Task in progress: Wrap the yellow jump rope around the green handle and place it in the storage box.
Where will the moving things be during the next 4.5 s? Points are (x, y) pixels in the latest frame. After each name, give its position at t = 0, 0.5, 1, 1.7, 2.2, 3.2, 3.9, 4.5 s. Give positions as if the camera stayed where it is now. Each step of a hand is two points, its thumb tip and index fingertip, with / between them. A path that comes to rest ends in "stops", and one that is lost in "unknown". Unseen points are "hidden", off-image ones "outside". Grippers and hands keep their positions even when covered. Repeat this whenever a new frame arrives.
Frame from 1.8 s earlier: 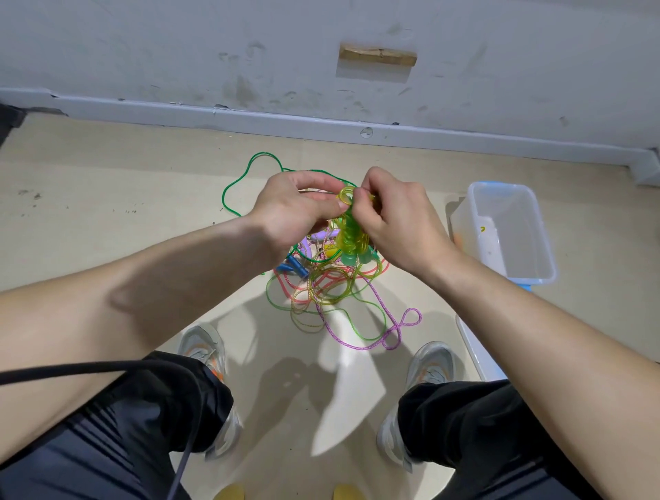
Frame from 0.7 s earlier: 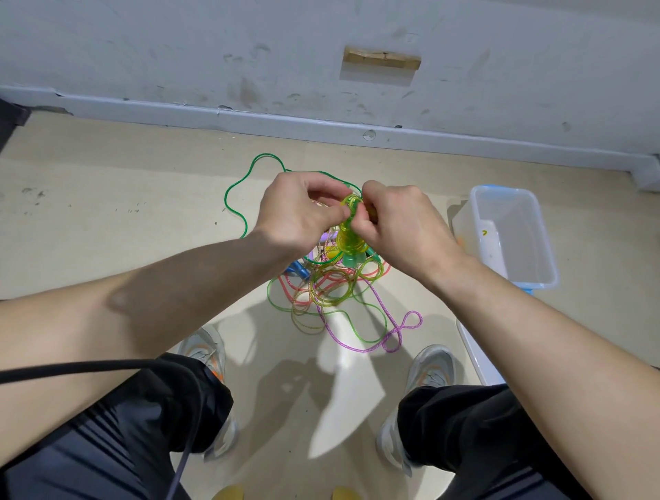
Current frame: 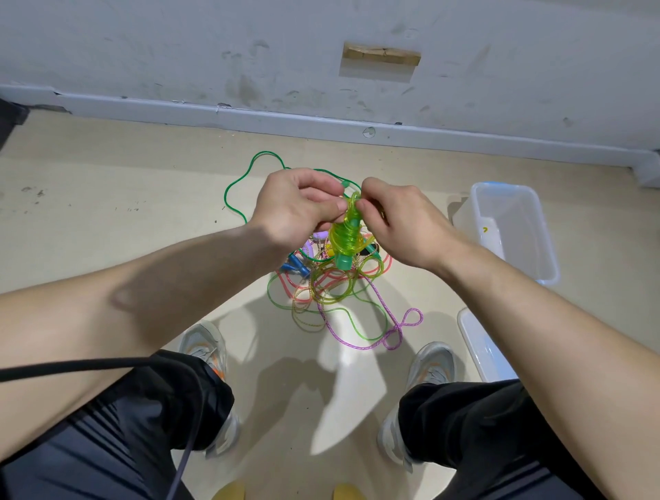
yellow jump rope with green handles: (345, 234) (341, 231) (342, 239) (343, 235) (353, 237) (369, 259) (429, 239) (534, 246)
left hand: (345, 208)/(340, 195) (346, 201)/(334, 190) (343, 214)/(335, 207) (337, 212)/(327, 199) (338, 211)/(345, 209) (354, 192)/(347, 211) (421, 190)/(410, 187) (540, 246)/(545, 242)
right hand: (360, 200)/(372, 212) (359, 202)/(369, 214) (360, 218)/(364, 221) (356, 206)/(363, 216) (340, 228)/(350, 217) (345, 248)/(351, 239) (445, 220)/(425, 227) (551, 230)/(546, 243)

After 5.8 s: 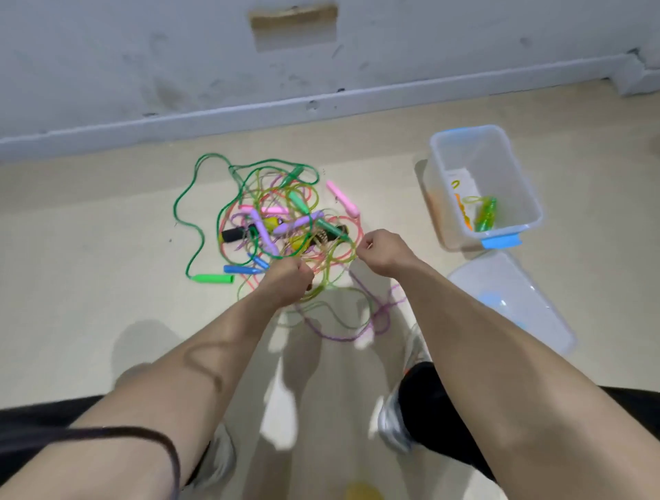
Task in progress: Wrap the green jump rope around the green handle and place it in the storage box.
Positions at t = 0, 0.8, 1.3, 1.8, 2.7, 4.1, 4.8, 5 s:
green jump rope with green handles: (333, 231) (326, 224) (311, 168) (359, 81) (328, 62) (350, 72) (262, 157) (276, 127)
left hand: (308, 275)/(310, 286) (279, 268)/(282, 268) (287, 222)/(277, 206) (233, 179)/(235, 205) (272, 235)/(259, 242) (284, 225)/(274, 245) (180, 94)/(200, 96) (196, 79)/(239, 129)
right hand: (366, 251)/(362, 259) (331, 229)/(331, 221) (310, 157)/(312, 155) (317, 66)/(326, 104) (292, 30)/(288, 34) (327, 51)/(324, 50) (229, 165)/(228, 181) (241, 123)/(237, 136)

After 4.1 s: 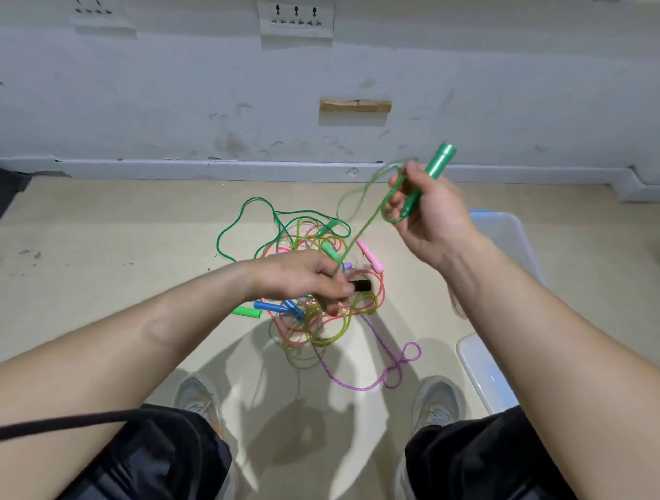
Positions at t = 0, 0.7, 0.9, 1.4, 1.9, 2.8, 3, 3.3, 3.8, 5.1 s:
green jump rope with green handles: (421, 186) (344, 234) (360, 215) (403, 179) (352, 227) (354, 233) (345, 227) (389, 182) (337, 233) (345, 240)
left hand: (349, 287)/(337, 301) (289, 179)/(305, 184) (308, 174)/(330, 211) (325, 275)/(326, 272) (319, 189)/(326, 194) (308, 176)/(322, 188) (287, 147)/(309, 165) (342, 224)/(327, 266) (308, 169)/(319, 173) (336, 261)/(340, 260)
right hand: (403, 167)/(404, 169) (320, 237)/(319, 250) (334, 209)/(333, 219) (385, 157)/(384, 167) (330, 229)/(315, 231) (336, 246)/(325, 239) (323, 233)/(319, 242) (367, 165)/(360, 174) (319, 244)/(312, 249) (352, 194)/(340, 201)

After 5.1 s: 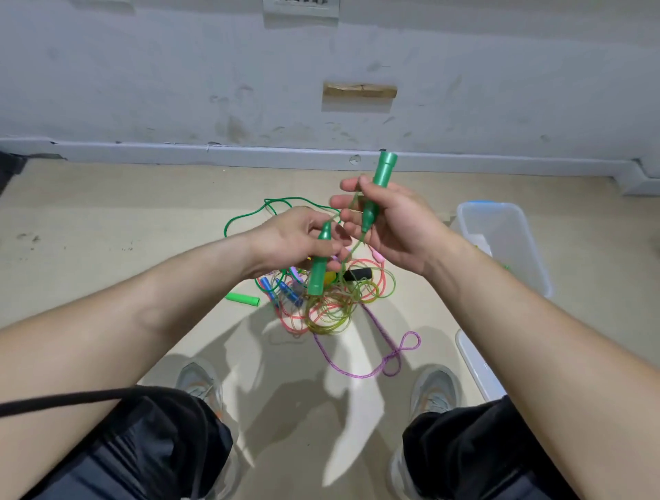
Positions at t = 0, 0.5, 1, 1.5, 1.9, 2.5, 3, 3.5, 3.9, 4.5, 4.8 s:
green jump rope with green handles: (351, 227) (313, 249) (308, 271) (308, 259) (313, 266) (319, 281) (315, 292) (307, 238) (305, 235) (314, 231) (315, 229)
left hand: (340, 247)/(345, 247) (326, 228)/(343, 242) (341, 263)/(352, 265) (328, 258)/(344, 259) (342, 229)/(356, 254) (342, 252)/(365, 256) (341, 266)/(352, 281) (294, 193)/(311, 183) (293, 195)/(304, 185) (313, 201)/(313, 198) (316, 210)/(305, 193)
right hand: (359, 180)/(346, 186) (342, 238)/(337, 242) (335, 263)/(358, 230) (351, 206)/(362, 240) (351, 224)/(354, 226) (346, 241)/(361, 229) (348, 219)/(381, 240) (330, 231)/(329, 233) (315, 242)/(308, 241) (313, 253)/(312, 261) (309, 266)/(306, 259)

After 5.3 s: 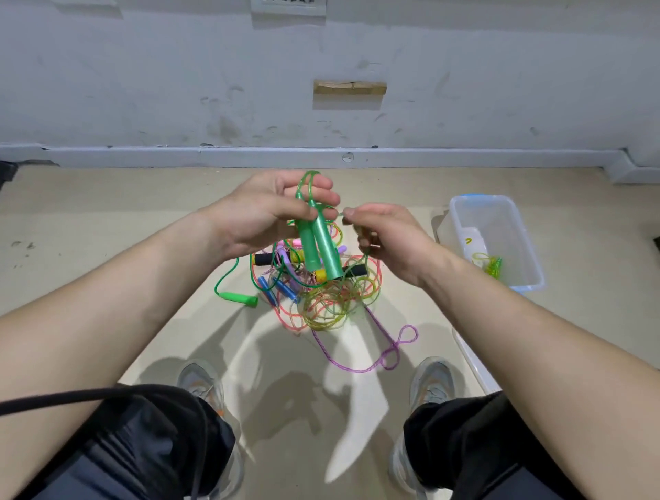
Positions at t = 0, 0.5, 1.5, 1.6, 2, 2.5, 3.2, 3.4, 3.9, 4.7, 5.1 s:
green jump rope with green handles: (318, 239) (311, 257) (311, 269) (306, 269) (308, 268) (321, 262) (317, 263) (311, 258) (311, 253) (309, 241) (298, 231)
left hand: (317, 220)/(332, 188) (318, 243)/(342, 228) (318, 228)/(319, 211) (322, 227)/(320, 212) (325, 225)/(329, 235) (324, 234)/(334, 233) (323, 236)/(330, 237) (328, 235)/(324, 211) (321, 225)/(331, 215) (311, 230)/(322, 217) (290, 215)/(298, 202)
right hand: (342, 217)/(347, 223) (330, 214)/(336, 225) (328, 221)/(339, 232) (327, 221)/(335, 233) (331, 220)/(334, 229) (345, 221)/(347, 228) (332, 228)/(339, 232) (341, 214)/(344, 227) (350, 210)/(350, 214) (369, 209)/(368, 220) (362, 202)/(383, 206)

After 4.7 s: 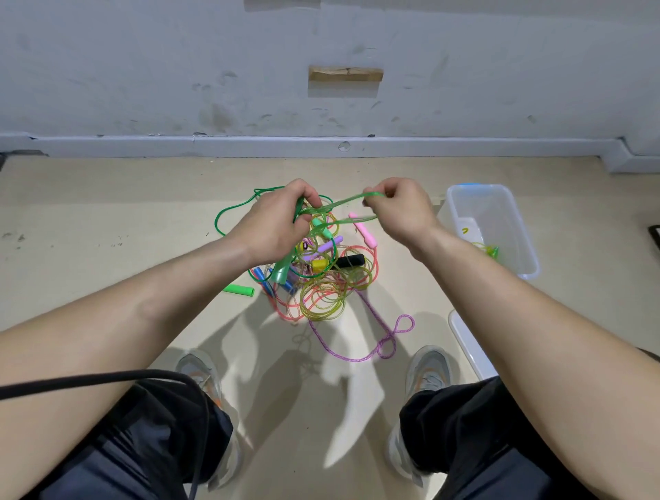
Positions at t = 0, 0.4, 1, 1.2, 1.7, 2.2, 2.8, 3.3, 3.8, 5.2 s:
green jump rope with green handles: (304, 229) (292, 219) (289, 212) (298, 214) (308, 227) (291, 219) (303, 224) (304, 229) (308, 229) (312, 227)
left hand: (306, 218)/(317, 205) (284, 203)/(293, 190) (277, 198)/(286, 184) (293, 194)/(306, 184) (305, 197)/(317, 183) (283, 203)/(294, 192) (312, 201)/(329, 185) (313, 205)/(328, 188) (323, 204)/(330, 189) (327, 207)/(341, 190)
right hand: (365, 197)/(364, 208) (358, 189)/(379, 193) (393, 193)/(394, 193) (403, 214)/(406, 213) (321, 214)/(331, 215) (397, 156)/(404, 179) (341, 225)/(338, 216) (340, 219)/(336, 209) (339, 227)/(326, 213) (360, 221)/(350, 199)

